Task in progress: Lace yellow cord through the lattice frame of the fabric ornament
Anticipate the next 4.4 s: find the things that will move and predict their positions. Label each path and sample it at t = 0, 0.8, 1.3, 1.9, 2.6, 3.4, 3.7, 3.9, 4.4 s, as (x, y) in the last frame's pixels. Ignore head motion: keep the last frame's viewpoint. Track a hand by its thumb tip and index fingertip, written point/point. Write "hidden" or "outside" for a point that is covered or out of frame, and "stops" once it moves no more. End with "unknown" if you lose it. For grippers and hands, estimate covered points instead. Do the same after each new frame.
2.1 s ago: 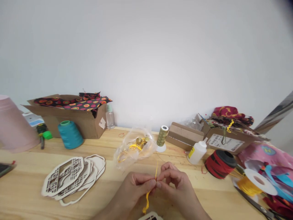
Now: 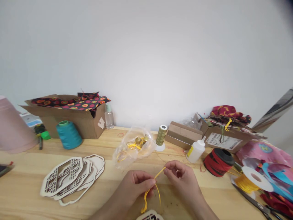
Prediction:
yellow cord: (153, 182) (151, 183) (152, 185) (155, 192) (149, 184) (152, 187) (153, 187) (153, 186) (155, 188)
left hand: (156, 178)/(158, 186) (156, 175)/(159, 177) (157, 181)/(159, 185) (160, 193)/(159, 199) (152, 175)/(154, 174) (158, 181)/(158, 187) (159, 183)/(158, 189) (159, 184)/(158, 190) (161, 189)/(159, 195)
right hand: (165, 167)/(165, 168) (159, 183)/(155, 185) (157, 180)/(155, 181) (157, 185)/(158, 181) (158, 186)/(156, 177) (159, 181)/(157, 184) (157, 181)/(156, 184) (155, 182)/(157, 183) (158, 191)/(155, 189)

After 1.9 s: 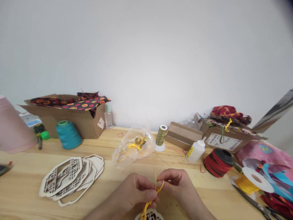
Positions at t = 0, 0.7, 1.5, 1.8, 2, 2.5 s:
yellow cord: (155, 193) (149, 184) (152, 187) (152, 188) (153, 187) (155, 189)
left hand: (159, 194)/(159, 200) (151, 176)/(154, 175) (157, 181)/(158, 188) (158, 184)/(158, 190) (158, 185)/(158, 191) (161, 190)/(159, 196)
right hand: (156, 186)/(157, 181) (157, 187)/(156, 178) (158, 181)/(157, 184) (157, 181)/(155, 185) (155, 183)/(157, 184) (158, 192)/(154, 189)

